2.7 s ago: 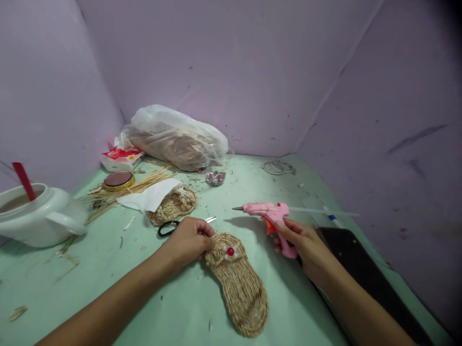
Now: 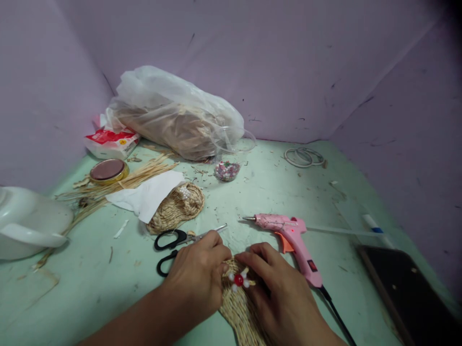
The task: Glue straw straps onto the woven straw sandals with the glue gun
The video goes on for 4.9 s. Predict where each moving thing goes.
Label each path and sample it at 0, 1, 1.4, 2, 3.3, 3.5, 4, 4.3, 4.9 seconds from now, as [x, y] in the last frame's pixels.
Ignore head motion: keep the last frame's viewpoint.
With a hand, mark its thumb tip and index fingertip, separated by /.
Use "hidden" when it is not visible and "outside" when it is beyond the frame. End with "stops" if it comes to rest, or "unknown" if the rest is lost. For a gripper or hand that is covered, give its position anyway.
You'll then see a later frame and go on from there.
woven straw sandal with red bead: [240, 308] [254, 324] [251, 294] [250, 293] [265, 322] [269, 334] [261, 337] [269, 293] [276, 308]
left hand: [221, 264]/[228, 272] [222, 338]/outside [226, 290]/[229, 304] [229, 284]/[231, 295] [259, 313]/[237, 328] [238, 298]/[238, 299] [234, 279]/[229, 283] [250, 336]/[247, 302] outside/[259, 330]
right hand: [255, 284]/[234, 264] [278, 302]/[273, 312] [277, 288]/[270, 295] [273, 286]/[271, 297] [288, 340]/[264, 284] outside/[261, 288] outside/[258, 295] [288, 308]/[272, 264] [269, 345]/[266, 290]

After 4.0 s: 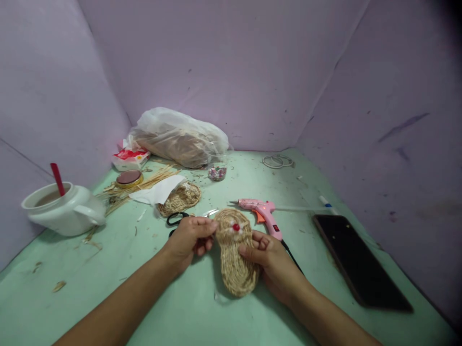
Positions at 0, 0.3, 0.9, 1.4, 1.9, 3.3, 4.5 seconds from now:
woven straw sandal with red bead: [235, 252] [241, 232] [245, 239] [239, 228] [233, 237] [230, 248] [224, 250]
left hand: [219, 224]/[218, 231] [229, 253]/[230, 243] [245, 263]/[236, 254] [236, 255]/[233, 244] [227, 233]/[218, 245] unknown
right hand: [238, 249]/[235, 234] [248, 232]/[244, 218] [238, 251]/[240, 233] [249, 233]/[246, 230] [242, 239]/[237, 239] [252, 247]/[245, 253] [241, 250]/[211, 229]

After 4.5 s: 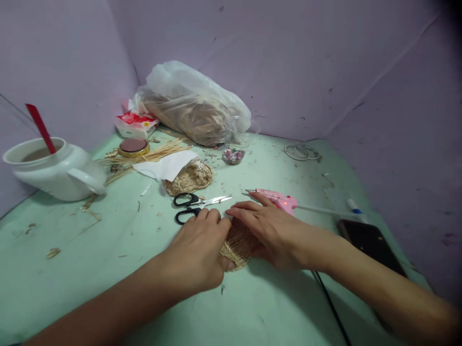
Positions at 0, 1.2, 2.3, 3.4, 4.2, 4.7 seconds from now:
woven straw sandal with red bead: [237, 242] [240, 237] [244, 240] stops
pink hot glue gun: [281, 201] [281, 201] [281, 201] [281, 201] [295, 198] [331, 287]
left hand: [233, 262]/[229, 239] [231, 224]/[231, 229] [234, 232]/[224, 238] [236, 232]/[228, 243] [237, 231]/[222, 239] [242, 233]/[223, 238]
right hand: [257, 245]/[226, 218] [270, 258]/[248, 245] [275, 259]/[254, 244] [267, 260]/[248, 254] [292, 214]/[293, 216] [327, 308]/[316, 299]

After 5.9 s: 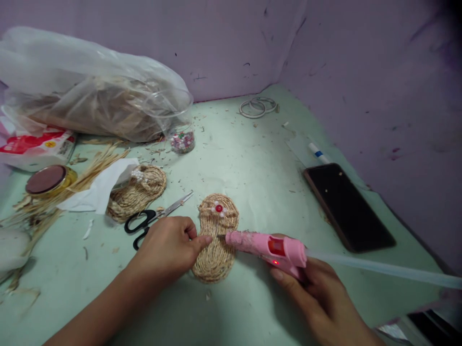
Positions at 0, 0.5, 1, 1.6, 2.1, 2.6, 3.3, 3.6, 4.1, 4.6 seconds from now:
pink hot glue gun: [275, 250] [274, 248] [275, 246] [297, 246] [274, 243] [267, 241] stops
right hand: [274, 269]/[263, 259] [274, 270]/[266, 263] [274, 266]/[267, 266] [289, 266]/[278, 255] [277, 265]/[277, 274] [277, 261]/[266, 253] [274, 255]/[279, 267] [274, 256]/[282, 269] [275, 255]/[282, 266] [274, 255]/[288, 273]

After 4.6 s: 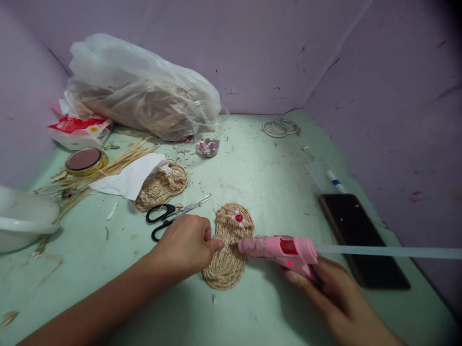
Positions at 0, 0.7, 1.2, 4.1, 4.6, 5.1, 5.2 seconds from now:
pink hot glue gun: [284, 252] [286, 252] [295, 253] [279, 258] [280, 254] [318, 219] [304, 189]
right hand: [288, 271]/[300, 292] [289, 271]/[304, 294] [294, 270]/[299, 283] [282, 278]/[263, 253] [281, 276]/[268, 263] [307, 240]/[298, 236] [299, 211]/[297, 215]

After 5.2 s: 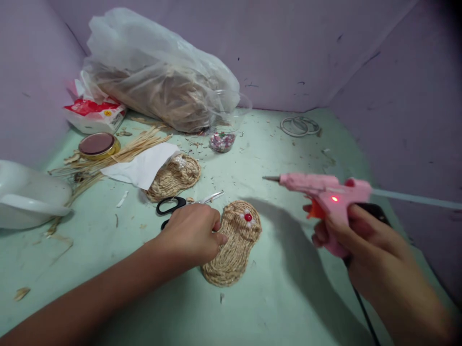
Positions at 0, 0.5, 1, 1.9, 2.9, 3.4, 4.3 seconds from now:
woven straw sandal with red bead: [232, 244] [240, 233] [243, 228] [234, 232] stops
pink hot glue gun: [329, 194] [280, 164] stops
left hand: [224, 237]/[212, 240] [235, 223]/[224, 223] [233, 251]/[228, 234] [234, 245]/[227, 227] [230, 245]/[225, 236] [229, 243]/[230, 223] [230, 241]/[230, 225]
right hand: [325, 218]/[321, 222] [287, 193]/[287, 180] [259, 243]/[259, 189] [246, 246]/[235, 224] [248, 238]/[235, 233] [247, 237]/[242, 241] [245, 239]/[239, 233]

